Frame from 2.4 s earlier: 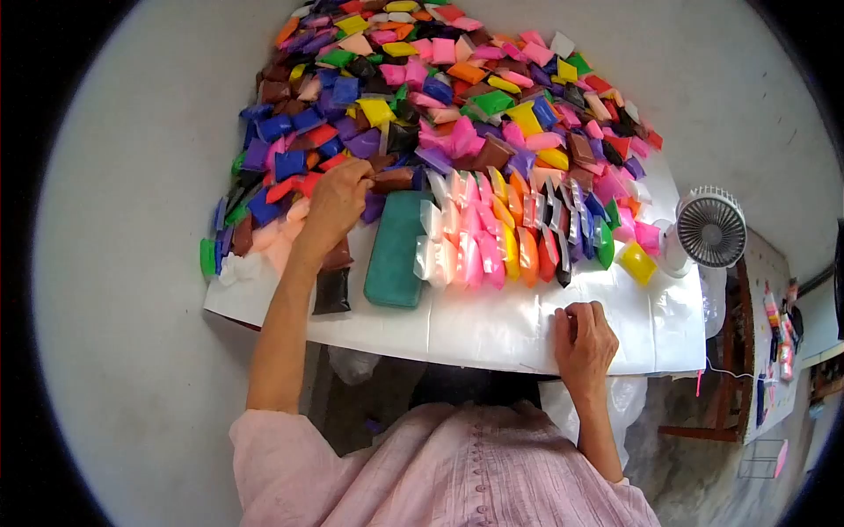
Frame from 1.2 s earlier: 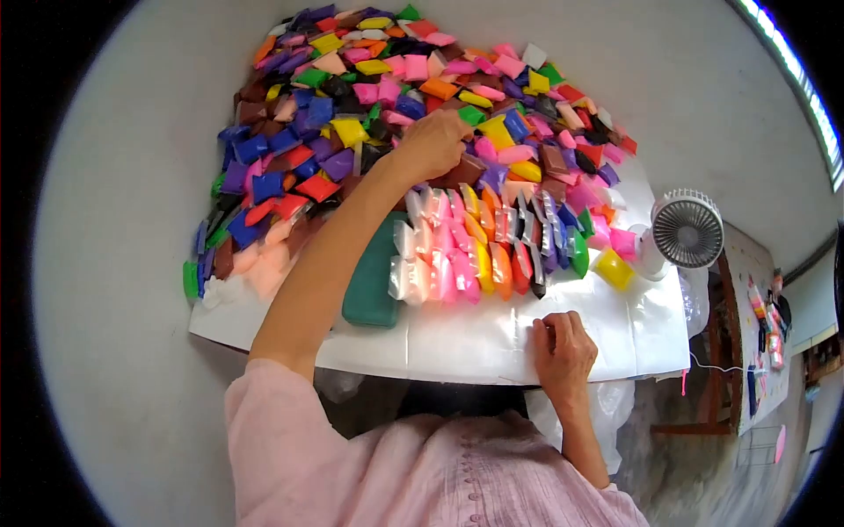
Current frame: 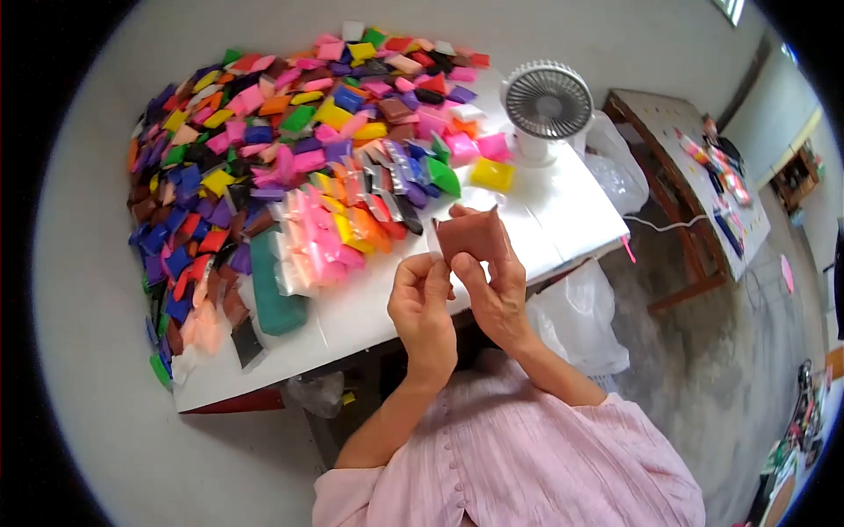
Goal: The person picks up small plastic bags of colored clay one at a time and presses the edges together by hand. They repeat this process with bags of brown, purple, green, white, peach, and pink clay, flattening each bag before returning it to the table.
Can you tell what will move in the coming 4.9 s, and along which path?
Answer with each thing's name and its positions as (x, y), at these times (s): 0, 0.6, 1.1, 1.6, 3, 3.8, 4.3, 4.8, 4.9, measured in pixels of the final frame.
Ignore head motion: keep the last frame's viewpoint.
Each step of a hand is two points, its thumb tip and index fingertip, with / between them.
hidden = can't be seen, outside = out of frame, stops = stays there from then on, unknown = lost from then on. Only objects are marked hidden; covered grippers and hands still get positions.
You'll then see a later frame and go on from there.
brown clay bag: (471, 237) (508, 280) (500, 285) (497, 300) (531, 340) (560, 341) (538, 343) (518, 344) (522, 343)
left hand: (440, 263)/(443, 262) (497, 305)/(501, 289) (483, 308)/(494, 299) (487, 319)/(491, 298) (537, 343)/(542, 333) (552, 353)/(554, 345) (528, 360)/(528, 351) (513, 354)/(513, 330) (508, 350)/(503, 320)
right hand: (450, 260)/(467, 207) (492, 291)/(485, 272) (492, 293)/(482, 279) (498, 294)/(485, 287) (662, 389)/(669, 386) (556, 347)/(546, 332) (528, 342)/(520, 336) (519, 360)/(526, 329) (521, 357)/(531, 334)

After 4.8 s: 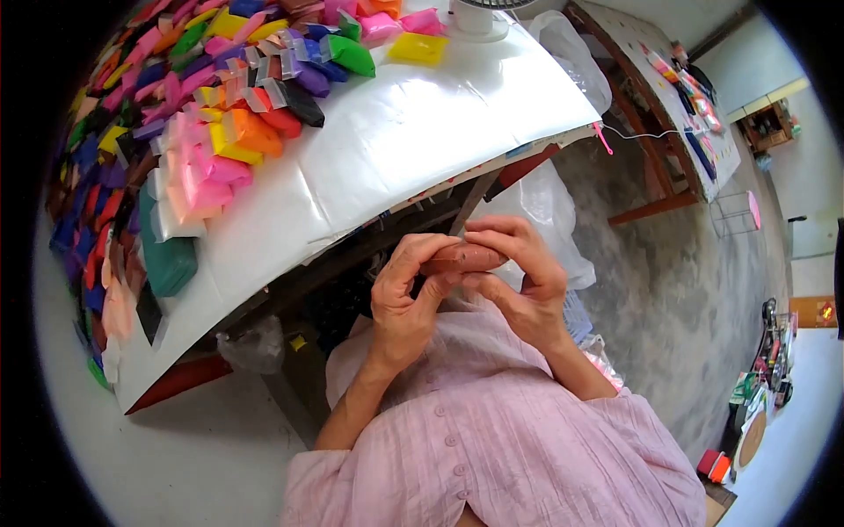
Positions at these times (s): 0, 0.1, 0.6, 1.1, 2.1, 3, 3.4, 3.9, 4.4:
brown clay bag: (463, 258) (469, 257) (471, 252) (463, 238) (476, 236) (424, 122) (332, 85) (324, 92) (320, 93)
left hand: (458, 273)/(454, 239) (450, 268)/(439, 225) (459, 283)/(446, 275) (445, 272)/(441, 265) (453, 283)/(448, 258) (380, 188)/(366, 127) (325, 174)/(335, 161) stops
right hand: (468, 281)/(473, 236) (470, 277)/(481, 243) (489, 266)/(490, 250) (478, 286)/(503, 255) (497, 266)/(507, 260) (425, 150)/(432, 95) (341, 103)/(335, 68) (333, 111)/(324, 75) (331, 111)/(328, 74)

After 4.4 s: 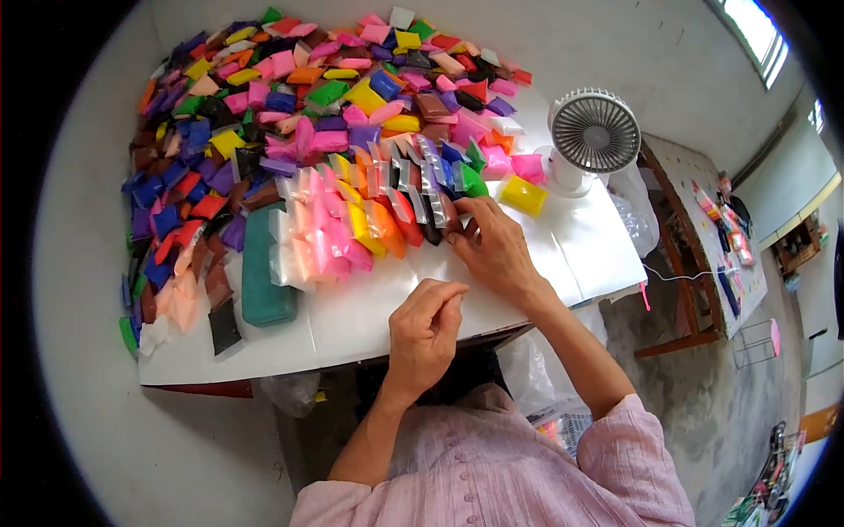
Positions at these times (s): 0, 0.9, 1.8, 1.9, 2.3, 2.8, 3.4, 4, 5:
purple clay bag: (278, 166) (278, 166) (276, 157) (272, 150) (259, 135) (488, 293) (527, 331) (528, 337) (535, 336)
left hand: (456, 296)/(461, 290) (266, 279)/(278, 266) (260, 165)/(265, 145) (256, 159)/(258, 142) (245, 147)/(246, 146) (472, 305)/(468, 293) (527, 324)/(525, 318) (524, 317)/(524, 324) (530, 349)/(529, 346)
right hand: (455, 237)/(460, 204) (483, 283)/(488, 278) (485, 280)/(490, 277) (486, 282)/(490, 277) (486, 279)/(490, 277) (498, 313)/(497, 294) (535, 318)/(536, 326) (545, 320)/(553, 341) (533, 327)/(533, 334)

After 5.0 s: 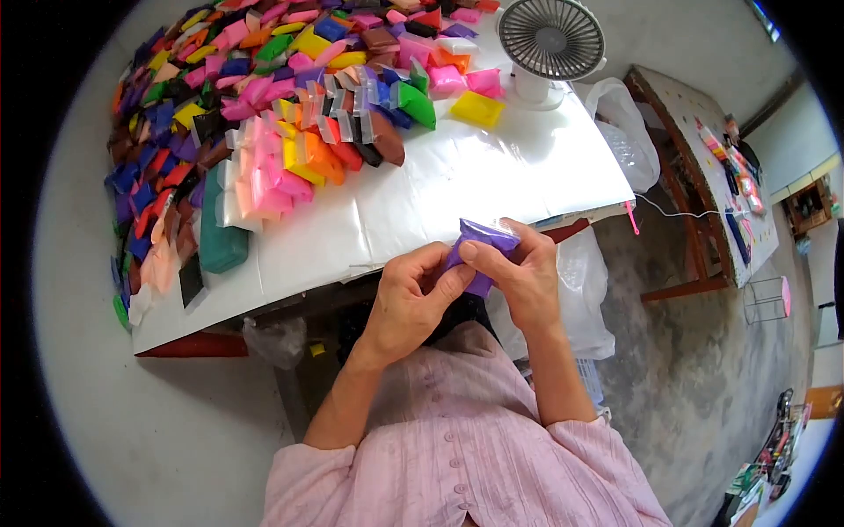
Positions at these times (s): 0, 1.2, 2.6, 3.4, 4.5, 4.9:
purple clay bag: (480, 254) (446, 248) (458, 247) (463, 229) (407, 130) (407, 130)
left hand: (469, 267)/(473, 266) (433, 258)/(443, 266) (426, 269)/(425, 266) (438, 270)/(437, 258) (362, 191)/(366, 191) (361, 191)/(367, 194)
right hand: (468, 240)/(474, 250) (461, 248)/(463, 270) (464, 279)/(489, 282) (479, 262)/(486, 260) (407, 156)/(413, 135) (415, 152)/(423, 129)

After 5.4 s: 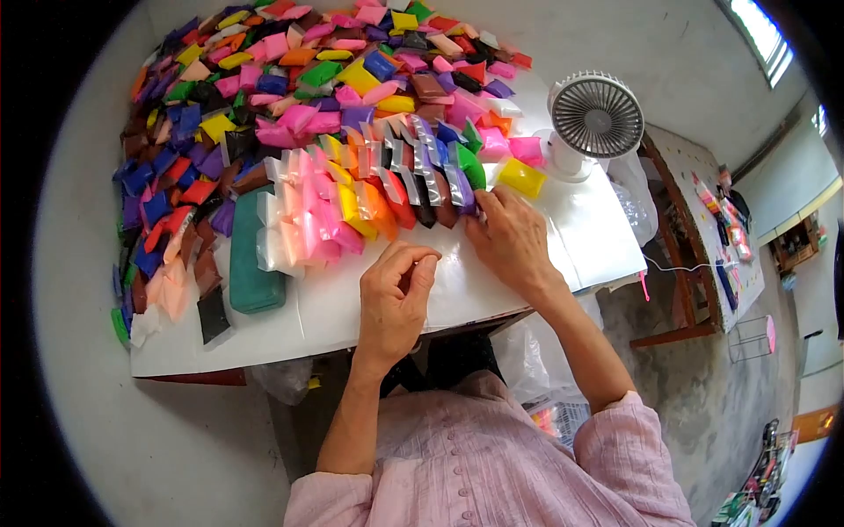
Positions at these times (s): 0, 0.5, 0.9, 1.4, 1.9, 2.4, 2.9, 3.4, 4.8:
left hand: (432, 259)/(434, 261) (432, 259)/(434, 261) (426, 274)/(436, 273) (189, 308)/(204, 299) (186, 300)/(194, 290) (179, 295)/(186, 285) stops
right hand: (471, 219)/(481, 204) (478, 233)/(489, 213) (484, 272)/(491, 260) (490, 271)/(493, 261) (491, 271)/(493, 260) (500, 256)/(495, 238) (496, 175)/(476, 145) (449, 169)/(428, 152) (387, 168)/(366, 159)

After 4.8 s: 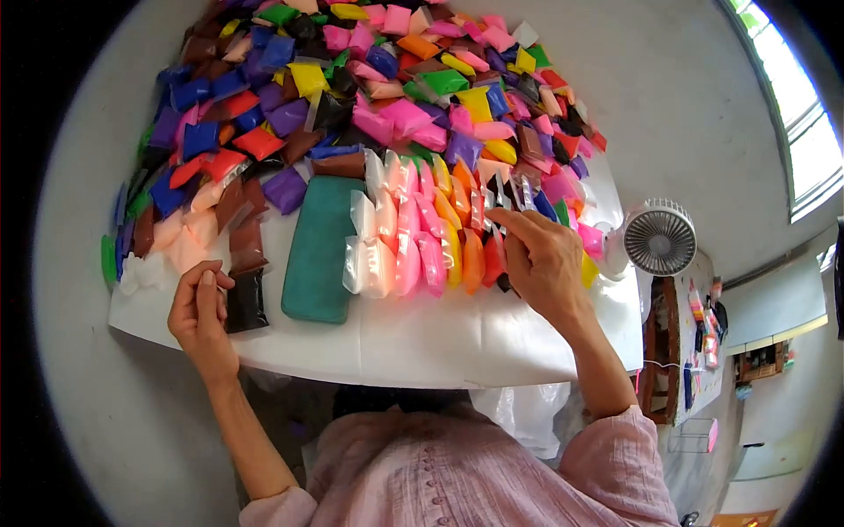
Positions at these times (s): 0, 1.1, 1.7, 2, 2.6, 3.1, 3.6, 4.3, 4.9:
blue clay bag: (200, 138) (200, 138) (200, 138) (200, 138) (200, 138) (200, 138) (200, 138) (200, 138) (200, 107)
left hand: (207, 274)/(217, 262) (206, 276)/(216, 260) (206, 276)/(216, 260) (206, 274)/(216, 261) (206, 273)/(217, 262) (205, 272)/(215, 261) (177, 280)/(186, 265) (168, 147)/(170, 126) (208, 126)/(195, 101)
right hand: (511, 235)/(495, 218) (460, 233)/(447, 215) (446, 230)/(431, 211) (428, 225)/(395, 204) (478, 363)/(456, 340) (530, 342)/(525, 323) stops

